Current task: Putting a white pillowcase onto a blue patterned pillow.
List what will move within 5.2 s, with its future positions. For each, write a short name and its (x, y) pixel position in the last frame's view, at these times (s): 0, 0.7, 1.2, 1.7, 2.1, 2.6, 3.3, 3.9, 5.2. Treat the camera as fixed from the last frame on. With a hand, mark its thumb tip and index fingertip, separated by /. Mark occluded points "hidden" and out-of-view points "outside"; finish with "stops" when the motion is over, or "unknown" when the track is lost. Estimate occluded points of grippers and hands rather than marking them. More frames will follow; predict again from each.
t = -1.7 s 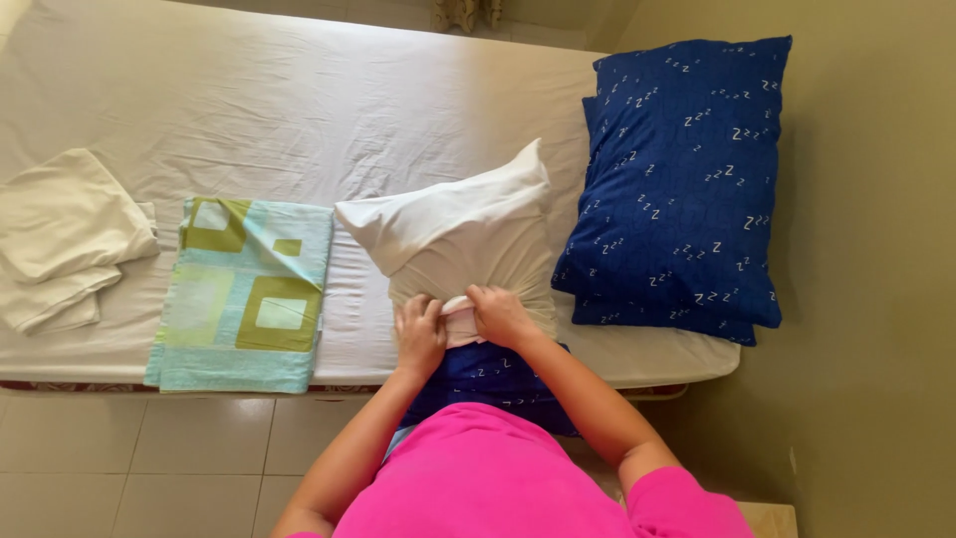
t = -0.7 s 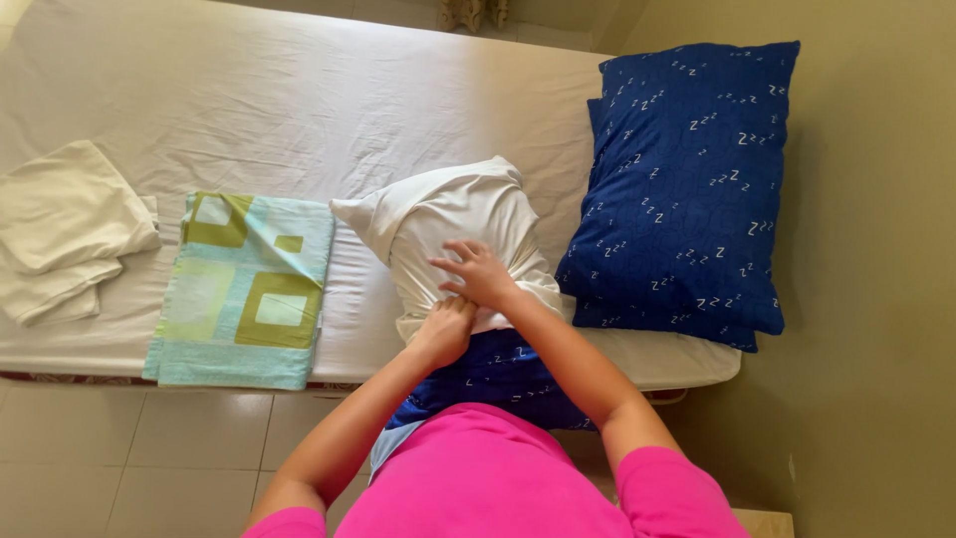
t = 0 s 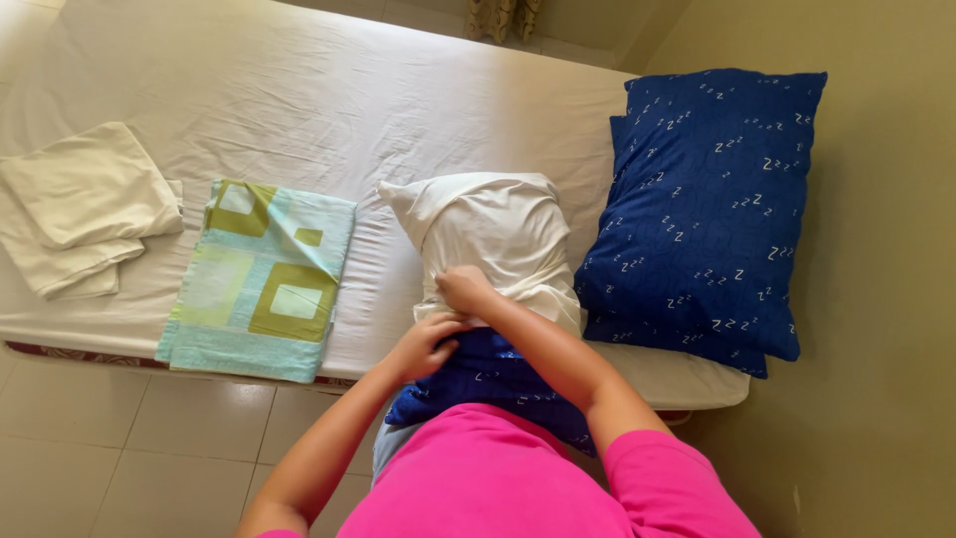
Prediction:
white pillowcase: (490, 247) (478, 246) (474, 243) (467, 236) (465, 202) (456, 233) (423, 248) (425, 247) (425, 236)
blue patterned pillow: (490, 374) (481, 382) (482, 382) (474, 378) (470, 380) (470, 374) (467, 371) (466, 371) (468, 381)
left hand: (451, 346)/(467, 329) (427, 274)/(432, 267) (459, 300)/(455, 276) (464, 281)/(463, 279) (469, 237)/(466, 233) (469, 313)/(467, 298) (451, 317)/(455, 307) (442, 323)/(445, 312) (429, 300)/(430, 292)
right hand: (444, 288)/(449, 288) (448, 291)/(455, 290) (469, 283)/(477, 276) (476, 281)/(479, 275) (484, 239)/(483, 233) (472, 302)/(477, 300) (472, 260)/(465, 246) (464, 258)/(459, 253) (455, 284)/(446, 277)

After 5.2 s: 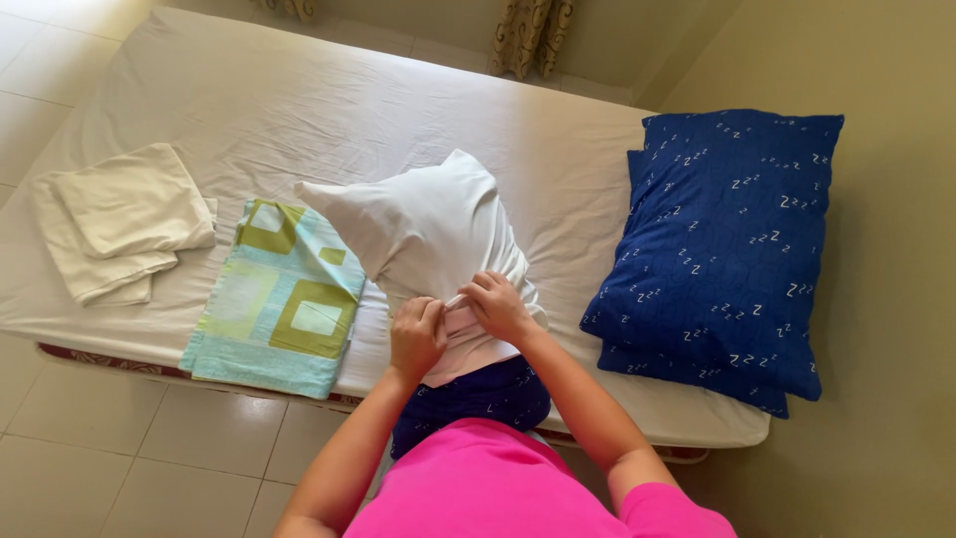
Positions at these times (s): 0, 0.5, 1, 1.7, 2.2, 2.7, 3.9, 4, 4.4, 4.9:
white pillowcase: (441, 251) (444, 254) (470, 250) (440, 253) (441, 270) (470, 269) (468, 264) (470, 267) (452, 234) (469, 255)
blue patterned pillow: (475, 396) (470, 394) (467, 397) (467, 370) (462, 393) (481, 393) (475, 405) (473, 407) (464, 375) (467, 388)
left hand: (441, 313)/(443, 305) (420, 299)/(416, 288) (422, 256)/(427, 251) (375, 277)/(371, 270) (370, 319)/(360, 290) (488, 335)/(495, 327) (462, 333)/(481, 304) (458, 333)/(479, 317) (440, 271)/(456, 255) (437, 321)/(446, 305)
right hand: (468, 299)/(459, 292) (461, 292)/(462, 289) (467, 280)/(470, 279) (503, 274)/(509, 260) (504, 319)/(511, 326) (514, 342)/(517, 321) (502, 326)/(501, 322) (502, 338)/(502, 334) (499, 276)/(499, 271) (483, 322)/(482, 318)

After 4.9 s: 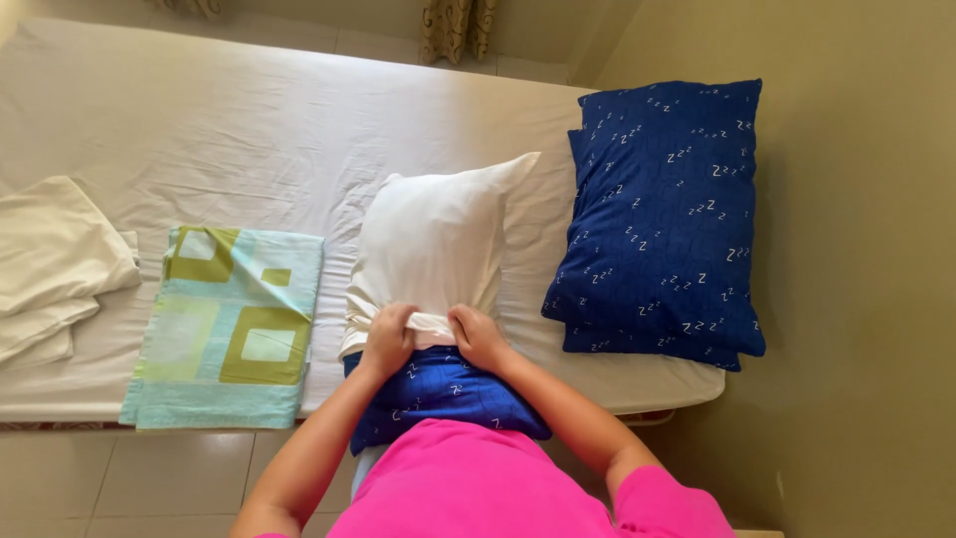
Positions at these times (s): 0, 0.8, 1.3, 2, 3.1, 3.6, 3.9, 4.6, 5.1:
white pillowcase: (430, 254) (459, 250) (467, 265) (462, 255) (470, 134) (423, 286) (443, 306) (427, 336) (446, 316)
blue patterned pillow: (445, 389) (459, 383) (465, 395) (470, 380) (447, 261) (435, 116) (426, 163) (422, 178) (454, 152)
left hand: (406, 325)/(413, 308) (438, 323)/(428, 318) (418, 332)/(423, 325) (400, 340)/(410, 328) (389, 245)/(393, 242) (324, 161)/(345, 146) (385, 244)/(368, 226) (425, 268)/(418, 262) (367, 232)/(346, 226)
right hand: (453, 320)/(452, 316) (477, 331)/(487, 331) (520, 341)/(516, 329) (542, 329)/(542, 330) (558, 106)/(554, 113) (585, 115)/(576, 103) (552, 176)/(554, 157) (485, 276)/(504, 267) (561, 207)/(592, 204)

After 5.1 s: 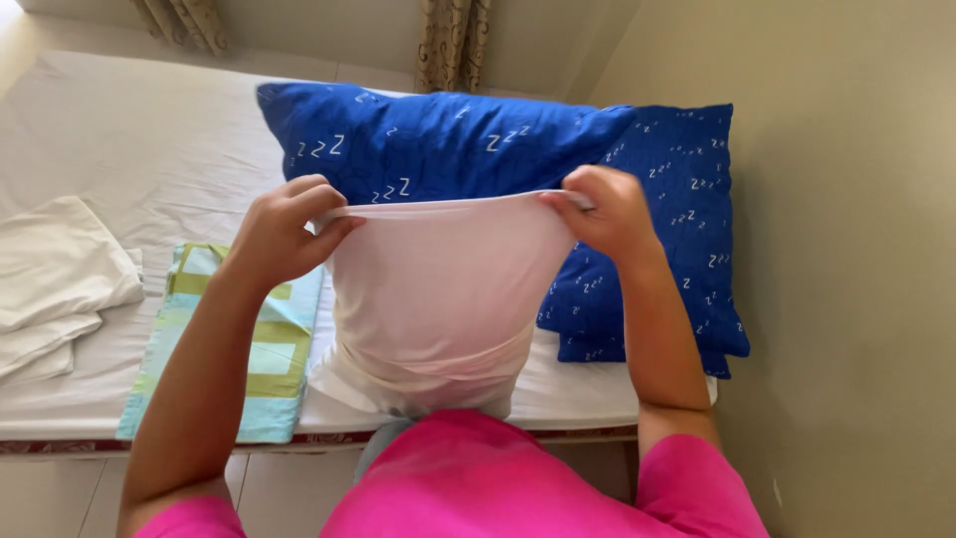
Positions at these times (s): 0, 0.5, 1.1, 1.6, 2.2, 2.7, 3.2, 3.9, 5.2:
white pillowcase: (433, 306) (491, 275) (472, 310) (442, 242) (453, 295) (448, 322) (435, 323) (443, 305) (450, 161)
blue patterned pillow: (441, 149) (534, 110) (463, 178) (464, 122) (462, 165) (476, 222) (489, 214) (474, 172) (506, 8)
left hand: (358, 225)/(337, 220) (340, 162)/(334, 145) (380, 254)/(351, 244) (393, 186)/(369, 178) (366, 269)/(337, 257) (362, 296)/(349, 279) (369, 262)/(341, 259) (328, 227)/(310, 224) (303, 34)/(256, 33)
right hand: (542, 202)/(571, 199) (538, 145)/(552, 147) (539, 232)/(567, 224) (563, 173)/(575, 173) (608, 196)/(625, 201) (606, 254)/(618, 257) (611, 242)/(611, 237) (612, 206)/(633, 210) (673, 58)/(703, 61)

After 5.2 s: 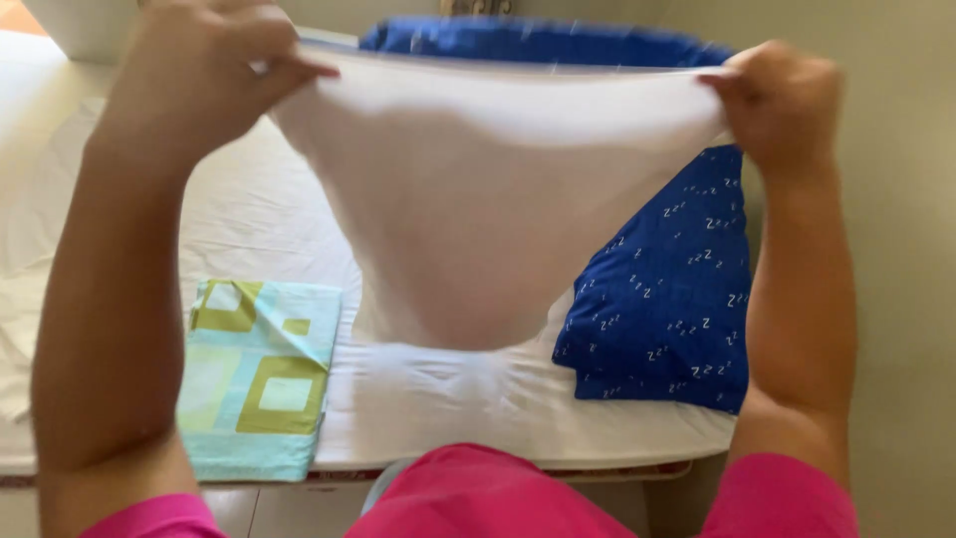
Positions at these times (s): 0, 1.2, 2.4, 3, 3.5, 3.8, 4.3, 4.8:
white pillowcase: (471, 194) (480, 321) (464, 267) (463, 251) (457, 212) (454, 188) (449, 148) (452, 286)
blue patterned pillow: (530, 45) (483, 257) (478, 187) (485, 167) (473, 104) (465, 63) outside (475, 412)
left hand: (328, 74)/(282, 73) (353, 233)/(336, 240) (368, 149)/(322, 112) (310, 172)/(310, 149) unknown
right hand: (702, 91)/(733, 94) (619, 298)/(587, 260) (623, 172)/(637, 182) (625, 200)/(655, 188) unknown

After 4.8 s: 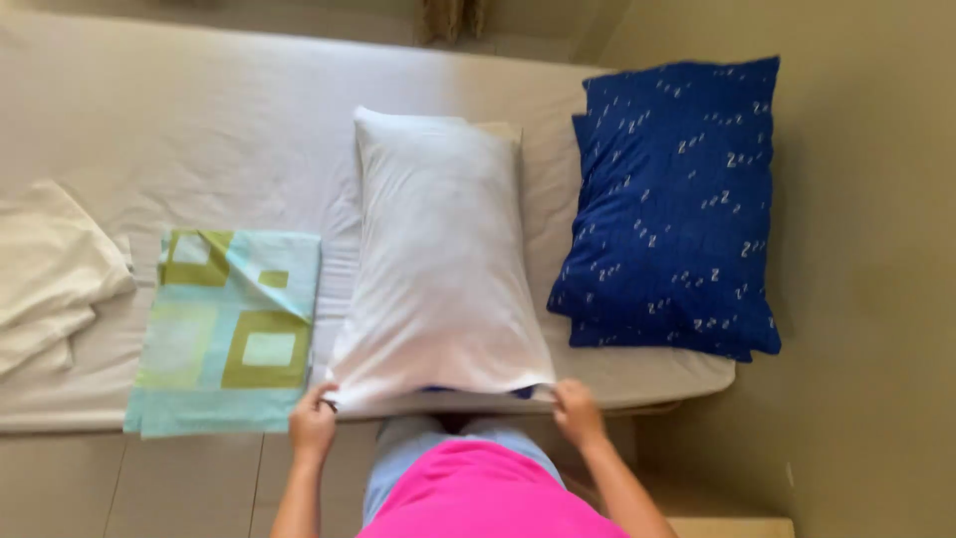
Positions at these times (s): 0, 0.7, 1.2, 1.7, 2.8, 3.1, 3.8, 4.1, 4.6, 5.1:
white pillowcase: (441, 262) (421, 251) (423, 87) (451, 311) (441, 188) (449, 246) (437, 256) (441, 247) (450, 289) (478, 233)
blue patterned pillow: (471, 392) (463, 389) (456, 128) (483, 445) (465, 292) (493, 361) (452, 373) (454, 331) (494, 234) (517, 173)
left hand: (318, 400)/(330, 380) (346, 400)/(350, 394) (257, 123)/(246, 138) (389, 395)/(386, 390) (355, 238)/(343, 252) (375, 318)/(369, 314) (361, 361)/(361, 342) (318, 276)/(312, 273) (267, 207)/(271, 192) (225, 74)/(213, 56)
right hand: (559, 397)/(558, 388) (533, 351)/(547, 339) (577, 97)/(574, 105) (513, 388)/(512, 377) (562, 225)/(567, 237) (527, 320)/(530, 314) (553, 349)/(555, 338) (600, 281)/(603, 287) (683, 189)/(685, 204) (759, 93)/(761, 122)

